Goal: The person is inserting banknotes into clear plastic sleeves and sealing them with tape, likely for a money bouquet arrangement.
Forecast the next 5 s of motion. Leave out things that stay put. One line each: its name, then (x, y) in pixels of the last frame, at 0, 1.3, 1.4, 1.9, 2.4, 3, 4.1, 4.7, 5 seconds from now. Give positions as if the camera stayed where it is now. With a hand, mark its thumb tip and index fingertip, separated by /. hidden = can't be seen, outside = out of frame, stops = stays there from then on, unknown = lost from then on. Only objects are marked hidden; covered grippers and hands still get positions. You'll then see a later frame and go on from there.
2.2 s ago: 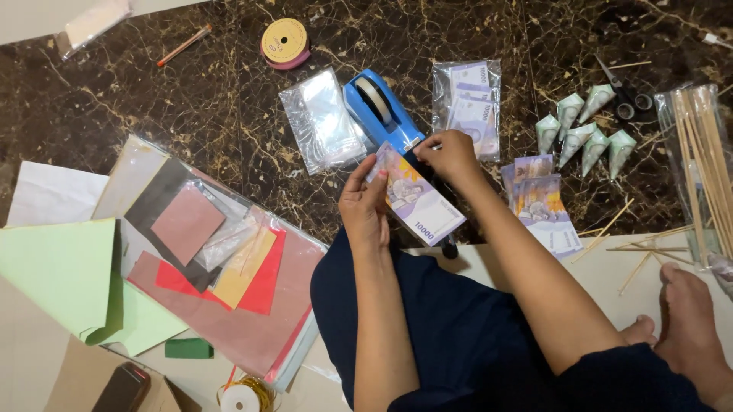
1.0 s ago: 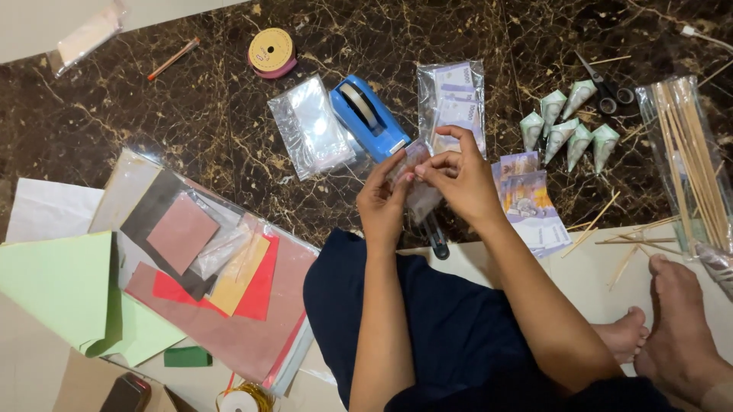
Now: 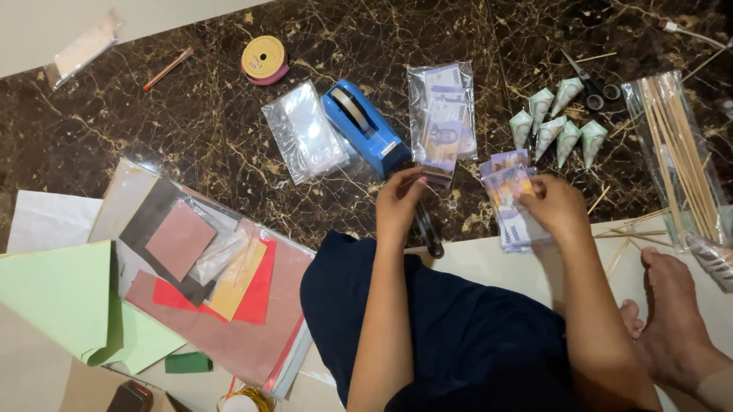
purple banknote in clear sleeve: (514, 206) (478, 188) (462, 182) (459, 228) (472, 242) (481, 252) (450, 235) (443, 254) (443, 251)
left hand: (427, 182)/(423, 171) (417, 196)/(419, 170) (439, 203)/(439, 166) (452, 198)/(446, 179) (443, 201)/(449, 187) (443, 212)/(450, 205) (437, 203)/(445, 190) (440, 216)/(443, 199) (443, 217)/(445, 198)
right hand: (517, 201)/(531, 187) (480, 166)/(474, 163) (492, 162)/(478, 167) (479, 191)/(480, 181) (486, 198)/(485, 184) (503, 207)/(496, 201) (464, 186)/(466, 160) (384, 146)/(387, 144) (388, 146)/(388, 143)

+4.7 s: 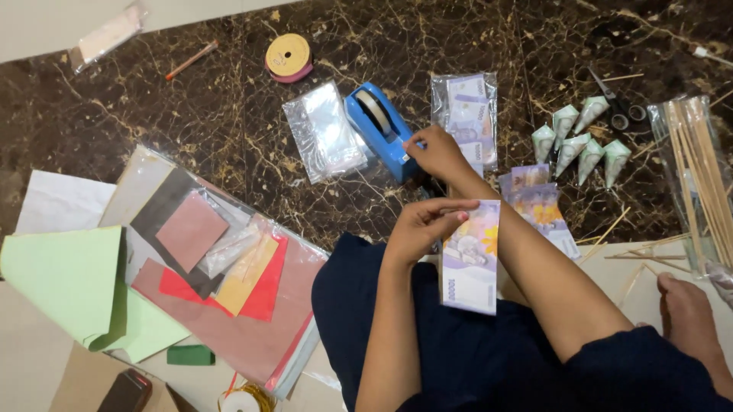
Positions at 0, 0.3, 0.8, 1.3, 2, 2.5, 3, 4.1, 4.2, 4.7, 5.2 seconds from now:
purple banknote in clear sleeve: hidden hidden hidden hidden hidden hidden (635, 205) (500, 175) (499, 176) (483, 188) (488, 248)
purple banknote in clear sleeve: hidden hidden hidden hidden hidden hidden hidden (528, 228) (528, 228) (528, 228) (461, 194)
black utility knife: (460, 240) (460, 240) (460, 240) (460, 240) (460, 240) (460, 240) (460, 240) (460, 240) (442, 205) (426, 213) (425, 248)
left hand: (465, 219)/(469, 202) (468, 221)/(471, 202) (467, 217)/(470, 196) (462, 207)/(460, 186) (455, 198)/(458, 172) (460, 198)/(466, 171) (469, 201)/(477, 177) (466, 246)/(457, 235) (462, 246)/(447, 230) (452, 236)/(428, 229) (450, 233)/(438, 218)
right hand: (407, 148)/(409, 146) (410, 148)/(410, 145) (421, 162)/(420, 159) (438, 167)/(440, 164) (469, 194)/(500, 147) (473, 190)/(502, 147) (473, 195)/(492, 167) (458, 216)/(480, 186) (456, 216)/(483, 188) (465, 217)/(482, 189) (479, 214)/(481, 196)

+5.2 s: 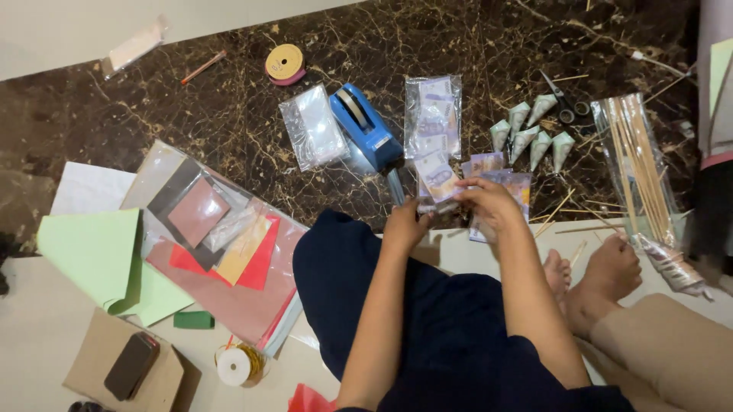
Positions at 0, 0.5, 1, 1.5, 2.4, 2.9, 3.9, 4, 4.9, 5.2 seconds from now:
purple banknote in clear sleeve: (439, 180) (501, 164) (449, 252) (435, 258) (430, 254) (413, 254) (419, 249) (421, 250) (447, 251) (443, 252)
blue tape dispenser: (365, 127) (365, 127) (365, 127) (365, 127) (365, 127) (365, 127) (376, 125) (382, 136) (394, 170) (394, 170)
black utility knife: (396, 190) (396, 190) (396, 190) (396, 190) (396, 190) (411, 206) (463, 147) stops
left hand: (430, 217)/(419, 204) (485, 168)/(488, 153) (414, 216)/(420, 207) (403, 230)/(410, 219) (416, 230)/(406, 209) (386, 225)/(385, 216) (394, 222)/(391, 209) (397, 221)/(394, 208) (424, 230)/(434, 211) (423, 231)/(429, 214)
right hand: (455, 197)/(457, 180) (555, 133)/(527, 128) (453, 208)/(451, 193) (442, 221)/(437, 209) (442, 227)/(437, 208) (427, 228)/(422, 206) (385, 154)/(409, 136) (389, 172)/(414, 152) (449, 213)/(451, 190) (444, 212)/(445, 186)

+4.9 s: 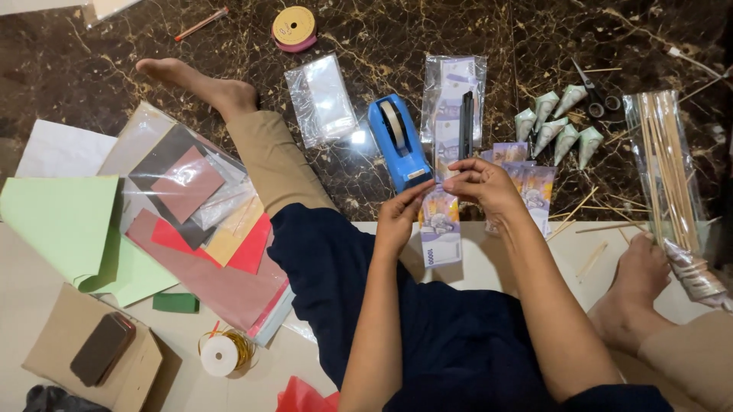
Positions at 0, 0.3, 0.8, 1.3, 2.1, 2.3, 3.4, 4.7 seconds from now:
purple banknote in clear sleeve: (440, 225) (436, 226) (403, 212) (402, 208) (408, 204) (407, 205) (418, 193) (450, 155)
left hand: (420, 201)/(432, 183) (420, 203)/(428, 186) (390, 199)/(391, 179) (384, 196)/(381, 175) (394, 195)/(391, 173) (393, 194)/(390, 173) (407, 197)/(406, 177) (431, 207)/(430, 198)
right hand: (447, 188)/(452, 167) (442, 186)/(446, 162) (417, 168)/(419, 166) (428, 180)/(429, 179) (427, 182)/(433, 185) (438, 194)/(437, 192) (416, 192)/(433, 176) (445, 186)/(454, 174)

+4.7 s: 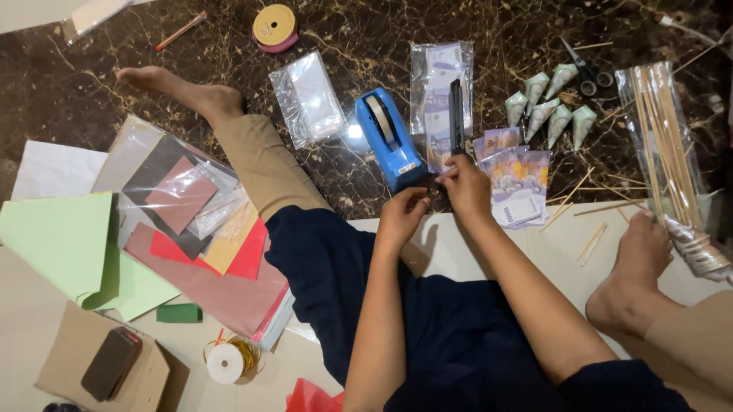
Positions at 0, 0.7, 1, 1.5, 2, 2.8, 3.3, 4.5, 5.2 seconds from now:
purple banknote in clear sleeve: hidden (460, 178) (469, 204) (453, 232) (457, 231) (453, 229) (436, 231) (399, 209) (408, 199)
left hand: (426, 203)/(424, 193) (432, 203)/(430, 191) (461, 211)/(450, 179) (431, 196)/(426, 188) (431, 200)/(431, 190) (434, 205)/(434, 188) (424, 209)/(431, 193) (386, 192)/(382, 177) (394, 185)/(390, 167)
right hand: (440, 180)/(448, 168) (467, 184)/(472, 174) (461, 197)/(457, 180) (461, 195)/(462, 183) (468, 195)/(465, 183) (463, 196)/(460, 179) (447, 191)/(446, 160) (416, 179)/(418, 174) (436, 175)/(435, 173)

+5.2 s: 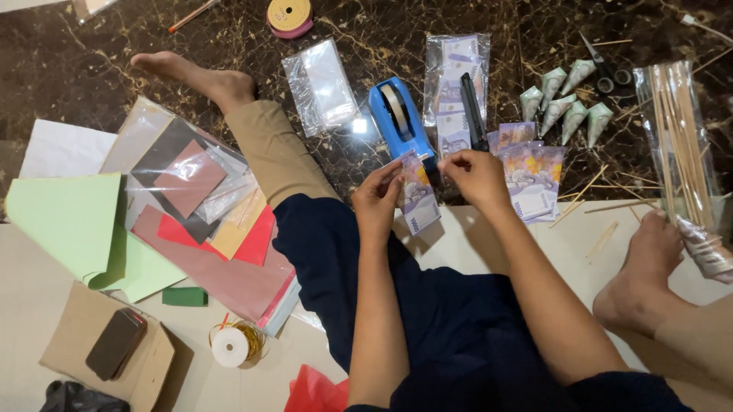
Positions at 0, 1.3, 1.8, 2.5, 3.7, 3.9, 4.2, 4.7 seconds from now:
purple banknote in clear sleeve: (417, 193) (477, 215) (462, 143) stops
purple banknote in clear sleeve: hidden hidden hidden (516, 172) (470, 201) (467, 218) (467, 225) (477, 231)
left hand: (403, 179)/(399, 161) (451, 193)/(450, 181) (457, 191)/(456, 186) (443, 198)/(441, 193) (447, 184)/(438, 166) (441, 184)/(441, 180) (445, 188)/(443, 178) (444, 199)/(447, 186)
right hand: (445, 170)/(444, 168) (467, 199)/(470, 177) (484, 181)/(496, 166) (474, 187)/(473, 177) (485, 177)/(486, 175) (472, 190)/(472, 174) (473, 187)/(472, 175) (486, 188)/(482, 177)

